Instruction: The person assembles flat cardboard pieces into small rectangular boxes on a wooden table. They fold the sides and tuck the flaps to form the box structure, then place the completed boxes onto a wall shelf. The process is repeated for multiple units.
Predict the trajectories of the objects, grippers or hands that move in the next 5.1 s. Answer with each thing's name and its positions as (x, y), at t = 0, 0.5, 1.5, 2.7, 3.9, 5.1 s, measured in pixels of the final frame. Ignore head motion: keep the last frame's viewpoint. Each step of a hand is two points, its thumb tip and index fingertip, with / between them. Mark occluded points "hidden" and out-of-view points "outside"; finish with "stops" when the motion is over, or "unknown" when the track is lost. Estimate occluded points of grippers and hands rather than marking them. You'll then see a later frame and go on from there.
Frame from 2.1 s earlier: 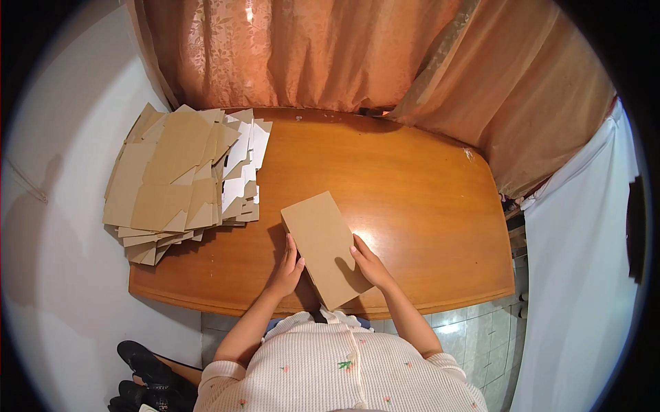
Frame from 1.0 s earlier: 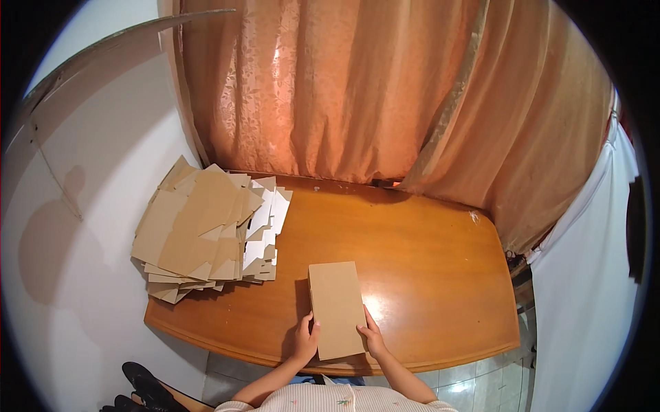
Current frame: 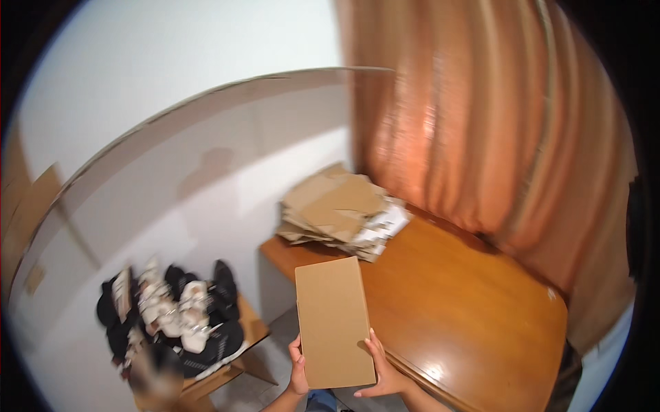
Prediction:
closed brown cardboard box: (334, 324) (142, 352) (34, 176) (39, 147) (38, 148) (27, 148)
left hand: (299, 356)/(306, 334) outside/(151, 390) unknown
right hand: (355, 392)/(365, 339) (219, 405)/(194, 377) unknown

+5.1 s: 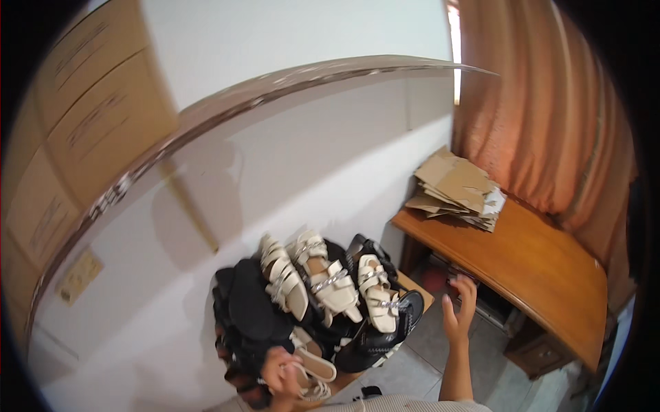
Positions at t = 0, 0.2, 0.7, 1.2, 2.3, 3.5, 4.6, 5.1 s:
foldable brown cardboard box blank: (462, 183) (462, 183) (462, 183) (462, 183) (470, 180) (554, 249) (548, 252) (544, 258)
left hand: (290, 366)/(287, 357) (356, 365)/(356, 353) (462, 328)/(470, 316) (480, 282)/(485, 270) (458, 191)/(456, 191) (529, 202)/(528, 211) (530, 217)/(529, 226) (533, 218)/(531, 227)
right hand: (446, 299)/(452, 285) (468, 328)/(474, 315) (502, 328)/(511, 316) (509, 312)/(516, 301) (519, 247)/(520, 239) (576, 285)/(582, 288) (556, 275)/(567, 267) (559, 283)/(566, 279)

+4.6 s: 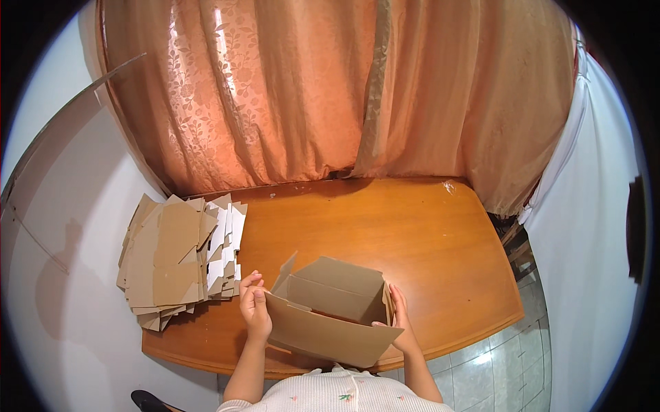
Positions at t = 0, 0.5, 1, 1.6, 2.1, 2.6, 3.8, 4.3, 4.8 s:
foldable brown cardboard box blank: (330, 314) (332, 314) (345, 303) (341, 308) (339, 310) (337, 311) (339, 306) (333, 303) (339, 302)
left hand: (257, 289)/(269, 294) (269, 277)/(279, 285) (283, 296)/(289, 302) (292, 298)/(280, 284) (293, 309)/(272, 293) (297, 315)/(287, 296) (293, 320)/(298, 299) (304, 316)/(308, 302) (317, 312)/(318, 294)
right hand: (373, 321)/(391, 286) (389, 308)/(401, 288) (402, 300)/(409, 280) (400, 306)/(402, 288) (392, 309)/(393, 295) (378, 316)/(389, 296) (382, 290)/(382, 277) (361, 295)/(372, 265) (371, 305)/(373, 288)

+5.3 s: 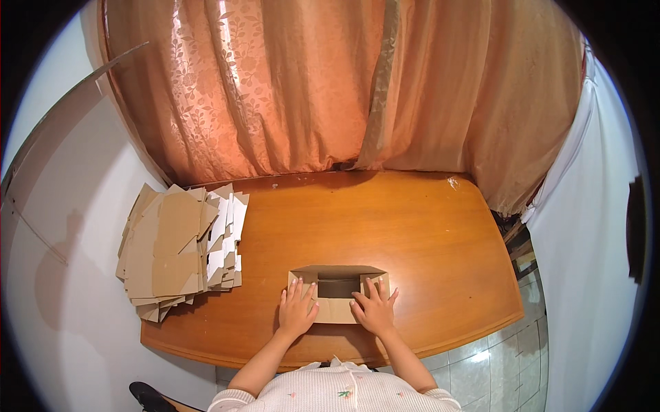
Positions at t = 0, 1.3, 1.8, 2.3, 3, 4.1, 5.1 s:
right hand: (353, 303)/(356, 296) (354, 307)/(359, 301) (355, 310)/(359, 302) (366, 302)/(371, 290) (371, 302)/(373, 290) (367, 293)/(386, 276) (365, 296)/(386, 278)

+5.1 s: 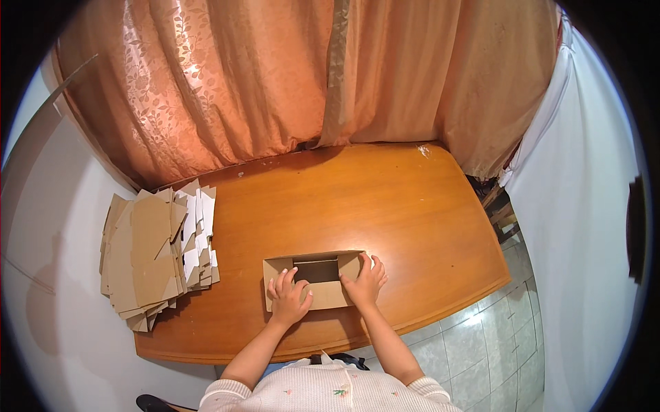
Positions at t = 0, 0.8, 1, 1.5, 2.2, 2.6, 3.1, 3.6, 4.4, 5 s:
foldable brown cardboard box blank: (316, 281) (318, 280) (318, 276) (311, 278) (319, 289) (321, 287) (322, 287) (321, 288) (332, 271) (328, 274)
left hand: (309, 294)/(305, 285) (282, 282)/(276, 268) (277, 281)/(263, 261) (281, 282)/(266, 262) (297, 302)/(272, 282) (307, 294)/(286, 266) (304, 293)/(287, 265) (299, 288)/(279, 263) (282, 304)/(271, 287) (300, 310)/(287, 283)
right hand: (343, 276)/(362, 255) (355, 275)/(370, 252) (355, 270)/(368, 246) (353, 262)/(357, 253) (350, 276)/(364, 254) (348, 279)/(363, 256) (350, 279)/(362, 256) (355, 273)/(368, 253) (394, 293)/(393, 287) (375, 304)/(384, 289)

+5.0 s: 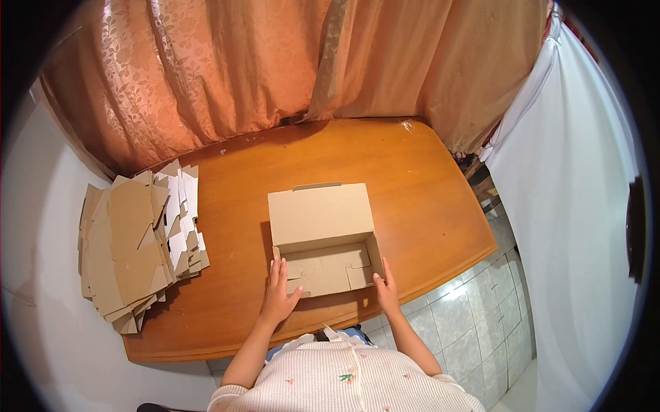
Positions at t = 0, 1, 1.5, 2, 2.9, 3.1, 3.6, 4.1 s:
foldable brown cardboard box blank: (325, 247) (320, 261) (318, 262) (320, 252) (319, 254) stops
left hand: (301, 287)/(284, 260) (294, 302)/(277, 276) (284, 302)/(273, 280) (279, 299)/(268, 281) (279, 297)/(271, 277) (288, 301)/(274, 278) (341, 290)/(348, 272) (344, 294)/(353, 278)
right hand: (375, 275)/(381, 260) (369, 292)/(368, 272) (329, 296)/(317, 285) (303, 304)/(285, 292) (291, 302)/(277, 286) (304, 293)/(296, 277) (368, 284)/(373, 269) (370, 285)/(369, 270)

